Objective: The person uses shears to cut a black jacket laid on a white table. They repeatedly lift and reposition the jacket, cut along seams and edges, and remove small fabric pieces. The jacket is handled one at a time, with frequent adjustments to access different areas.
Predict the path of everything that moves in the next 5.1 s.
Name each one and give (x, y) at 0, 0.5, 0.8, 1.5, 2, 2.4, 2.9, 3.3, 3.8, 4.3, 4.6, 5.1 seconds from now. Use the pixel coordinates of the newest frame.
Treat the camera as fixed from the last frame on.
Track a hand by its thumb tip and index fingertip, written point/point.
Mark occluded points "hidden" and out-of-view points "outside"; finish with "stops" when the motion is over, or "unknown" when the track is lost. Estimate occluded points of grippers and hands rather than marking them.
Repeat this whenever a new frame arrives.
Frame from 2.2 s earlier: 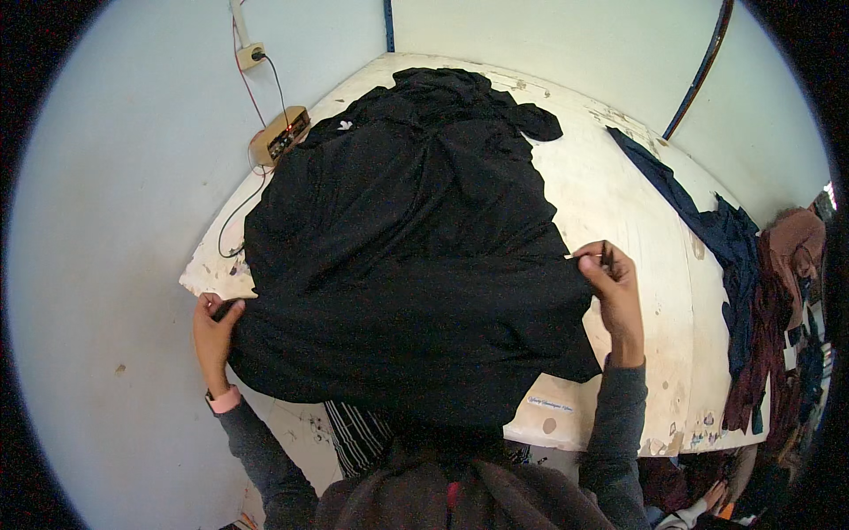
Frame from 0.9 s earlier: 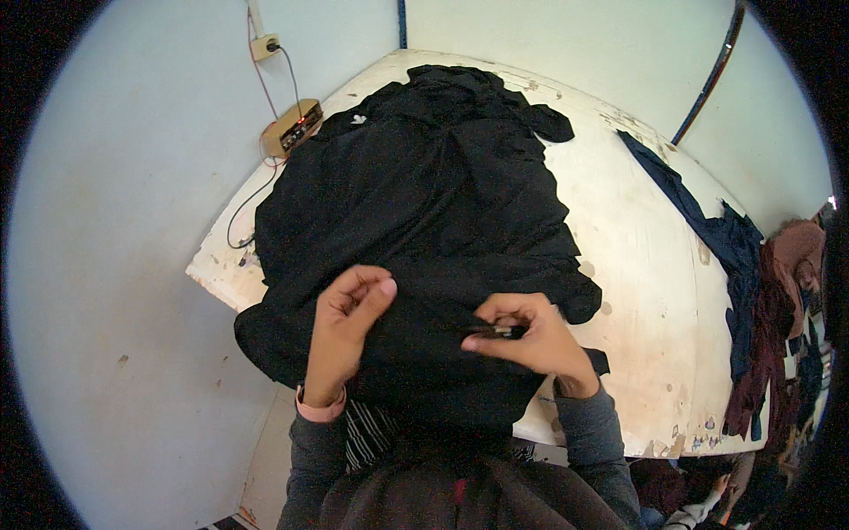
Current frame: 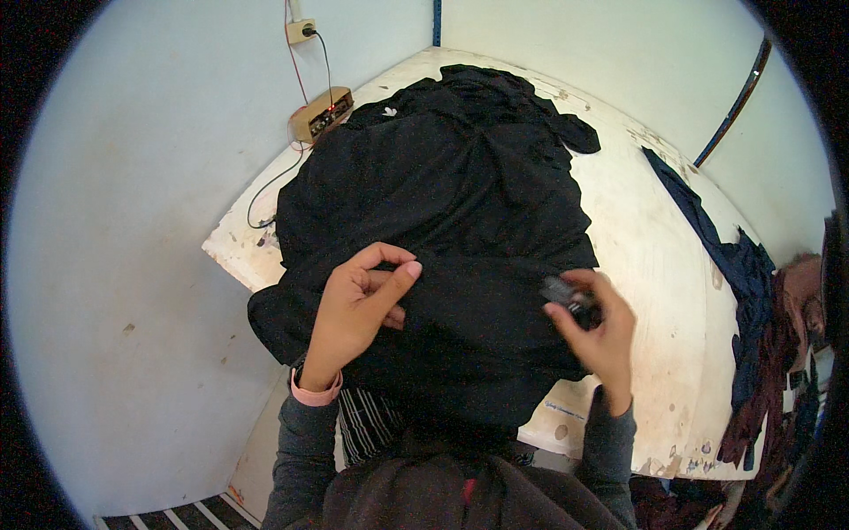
black jacket with white flower embroidery: (438, 265) (454, 252) (452, 242) (431, 278) (437, 264) (438, 263) (427, 270) (441, 246) (414, 273) (424, 275) (435, 274) (464, 286)
small black thread shears: (570, 299) (470, 337) (513, 315) (580, 303) (521, 311) (512, 312) (516, 327) (493, 313) (507, 293) (533, 289) (482, 313) (752, 240)
left hand: (416, 267)/(412, 268) (455, 280)/(449, 275) (452, 281)/(449, 274) (216, 243)/(224, 238) (483, 336)/(475, 323) (475, 326)/(475, 334) (309, 169)/(312, 170) (441, 297)/(439, 279) (167, 201)/(191, 190) (238, 242)/(205, 217) (389, 372)/(365, 304) (302, 346)/(289, 330)
right hand: (550, 303)/(568, 283) (469, 349)/(478, 325) (481, 311)/(490, 286) (548, 310)/(549, 306) (491, 316)/(500, 304) (493, 323)/(502, 300) (483, 338)/(486, 326) (459, 321)/(472, 319) (485, 302)/(488, 305) (505, 296)/(509, 294) (488, 317)/(481, 304) (721, 226)/(718, 210)

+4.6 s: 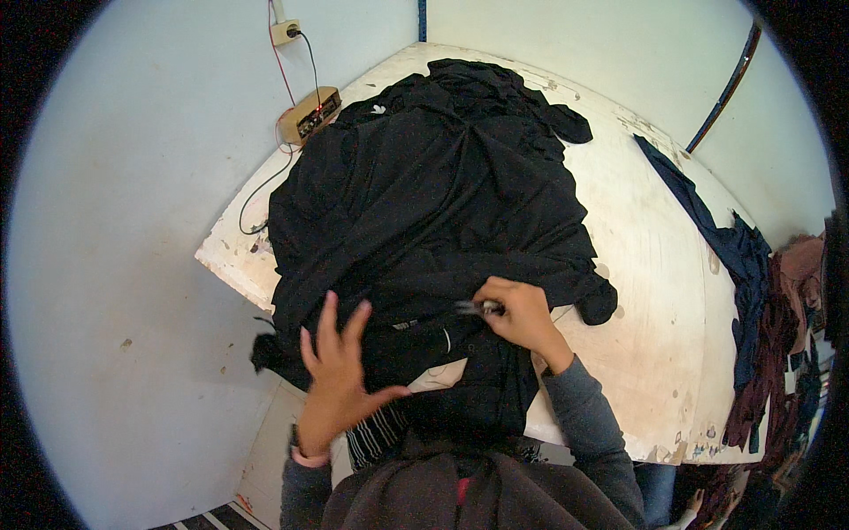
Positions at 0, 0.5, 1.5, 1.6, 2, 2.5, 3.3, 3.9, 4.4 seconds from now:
black jacket with white flower embroidery: (431, 272) (462, 283) (424, 227) (429, 228) (427, 225) (496, 133) (434, 236) stops
small black thread shears: (480, 309) (751, 226) (554, 292) (533, 322) (649, 286) (810, 214) (615, 331) (467, 327) (467, 345)
left hand: (389, 374)/(362, 306) (300, 351)/(286, 336) (327, 276)/(322, 236) (377, 361)/(391, 338) (477, 341)/(483, 318) (311, 15)/outside (369, 282)/(428, 257) (366, 302)/(432, 292) (364, 308)/(427, 310)
right hand: (486, 312)/(479, 300) (719, 213)/(715, 197) (530, 307)/(531, 295) (528, 330)/(524, 308) (607, 290)/(614, 283) (798, 207)/(806, 186) (596, 335)/(611, 311) (455, 340)/(461, 306) (447, 351)/(435, 330)

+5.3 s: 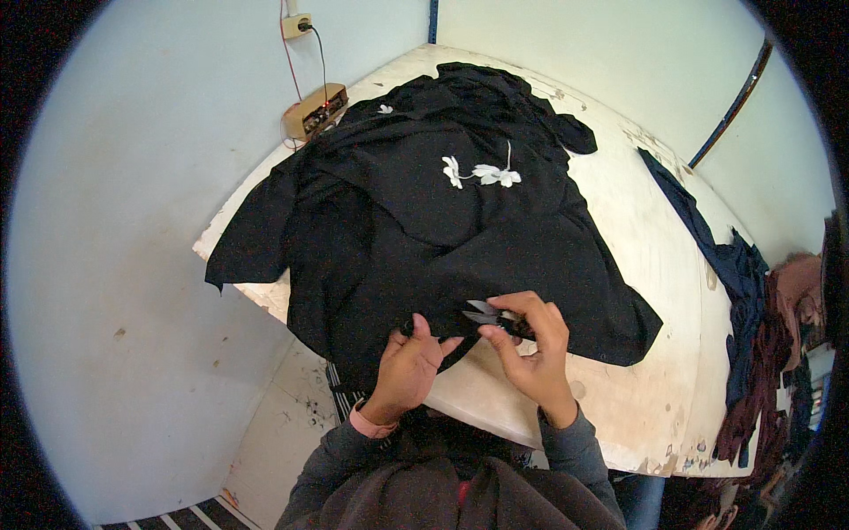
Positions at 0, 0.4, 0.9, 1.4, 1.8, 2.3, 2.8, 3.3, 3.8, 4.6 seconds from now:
black jacket with white flower embroidery: (438, 238) (438, 242) (438, 245) (442, 245) (442, 248) (442, 248) (442, 251) (442, 256) (445, 258) (444, 271)
small black thread shears: (496, 319) (490, 341) (517, 333) (482, 338) (531, 350) (533, 348) (506, 353) (537, 359) (545, 360) (526, 385)
left hand: (407, 320)/(431, 325) (405, 312)/(418, 317) (348, 295)/(373, 274) (345, 295)/(370, 275) (330, 287)/(358, 264) (291, 261)/(324, 247) (285, 246)/(313, 239) (265, 229)/(295, 216) (241, 215)/(261, 207) (367, 274)/(284, 249)
right hand: (481, 330)/(490, 307) (485, 350)/(492, 333) (505, 342)/(514, 321) (482, 343)/(483, 332) (530, 353)/(532, 342) (533, 356)/(536, 343) (515, 359)/(510, 348) (537, 367)/(539, 355) (542, 368)/(546, 356) (527, 392)/(529, 379)

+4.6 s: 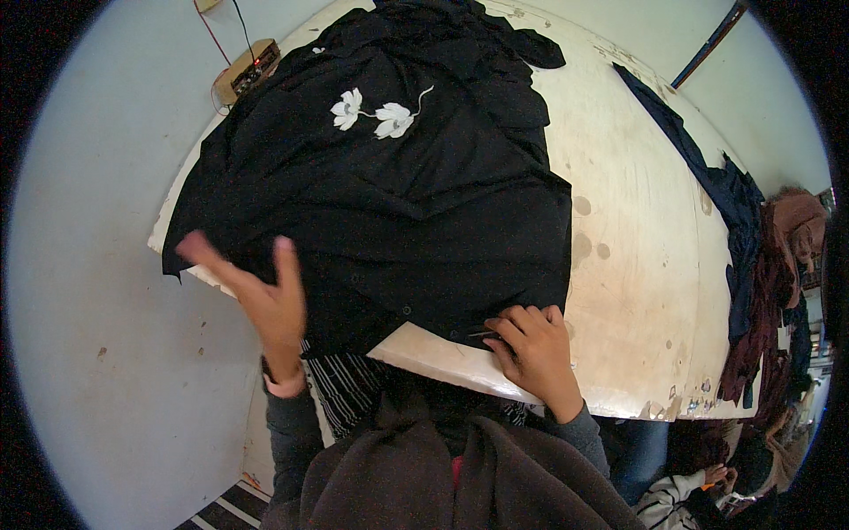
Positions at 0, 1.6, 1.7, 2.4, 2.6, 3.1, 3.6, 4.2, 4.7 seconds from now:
black jacket with white flower embroidery: (378, 212) (378, 212) (378, 212) (391, 209) (394, 208) (392, 208) (391, 208) (389, 206) (398, 207)
small black thread shears: (488, 334) (579, 308) (581, 309) (581, 336) (578, 328) (555, 327) (550, 330) (556, 336) (534, 332)
left hand: (280, 238)/(193, 235) (415, 325)/(408, 266) (413, 325)/(406, 266) (529, 332)/(533, 308) (522, 343)/(544, 322) (517, 332)/(551, 287) (510, 331)/(539, 280) (509, 330)/(535, 274) (519, 336)/(553, 286)
right hand: (491, 342)/(490, 327) (566, 299)/(568, 298) (566, 299)/(567, 299) (556, 332)/(555, 337) (551, 325)/(560, 316) (545, 333)/(569, 325) (539, 338)/(564, 332) (542, 340)/(568, 345) (541, 342)/(557, 349)

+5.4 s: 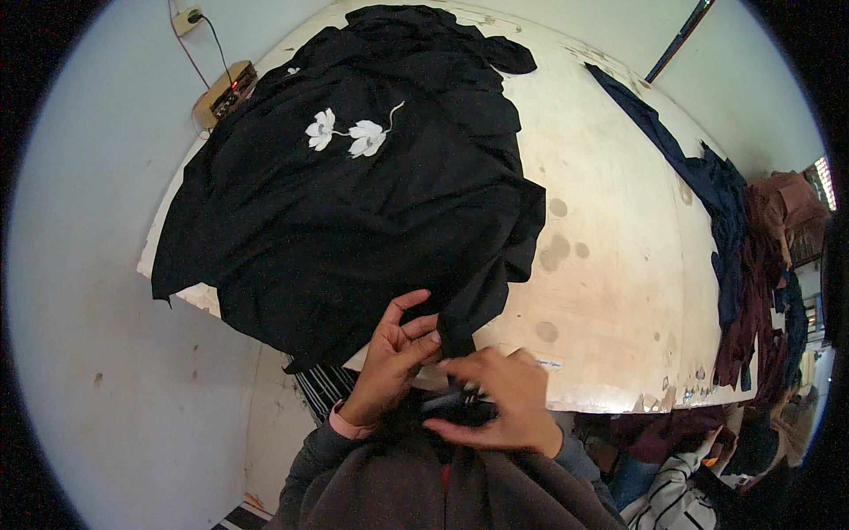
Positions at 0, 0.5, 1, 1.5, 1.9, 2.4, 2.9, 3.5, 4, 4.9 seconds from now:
black jacket with white flower embroidery: (358, 223) (355, 225) (357, 224) (327, 241) (355, 353) (330, 266) (330, 266) (331, 264) (326, 267) (290, 273)
small black thread shears: (451, 399) (463, 328) (467, 334) (726, 348) (680, 270) (639, 220) (477, 301) (459, 306) (446, 316) (379, 349)
left hand: (433, 337)/(424, 293) (432, 344)/(424, 295) (435, 345)/(427, 294) (406, 318)/(423, 274) (191, 360)/(186, 343) (288, 194)/(268, 150) (395, 366)/(362, 325) (402, 352)/(392, 338) (366, 341)/(363, 340) (353, 339)/(351, 338)
right hand: (442, 404)/(449, 369) (488, 337)/(483, 317) (480, 348)/(477, 325) (709, 352)/(718, 332) (768, 316)/(775, 301) (639, 225)/(651, 205) (457, 312)/(460, 289) (445, 317)/(452, 305) (429, 330)/(441, 310) (381, 358)/(403, 345)

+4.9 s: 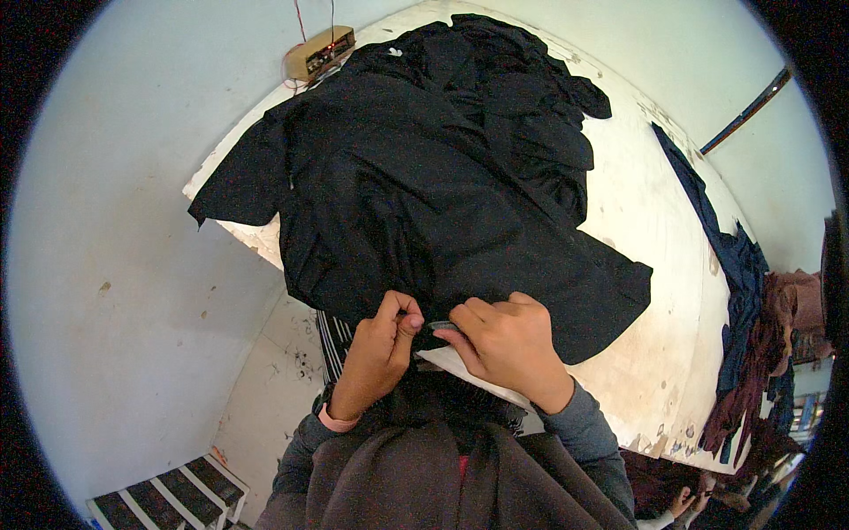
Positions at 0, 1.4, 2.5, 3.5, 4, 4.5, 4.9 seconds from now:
black jacket with white flower embroidery: (418, 225) (441, 208) (455, 216) (476, 228) (442, 236) (542, 170) (601, 233)
small black thread shears: (442, 327) (537, 261) (490, 279) (488, 379) (504, 312) (814, 248) hidden
left hand: (417, 312)/(412, 312) (460, 298)/(424, 285) (448, 303)/(456, 250) (407, 295)/(416, 325) (447, 363)/(440, 372) (322, 170)/(322, 149) (526, 306)/(507, 224)
right hand: (441, 336)/(465, 329) (502, 271)/(504, 248) (466, 295)/(487, 275) (505, 348)/(502, 353) (473, 316)/(491, 276) (794, 223)/(797, 200) unknown

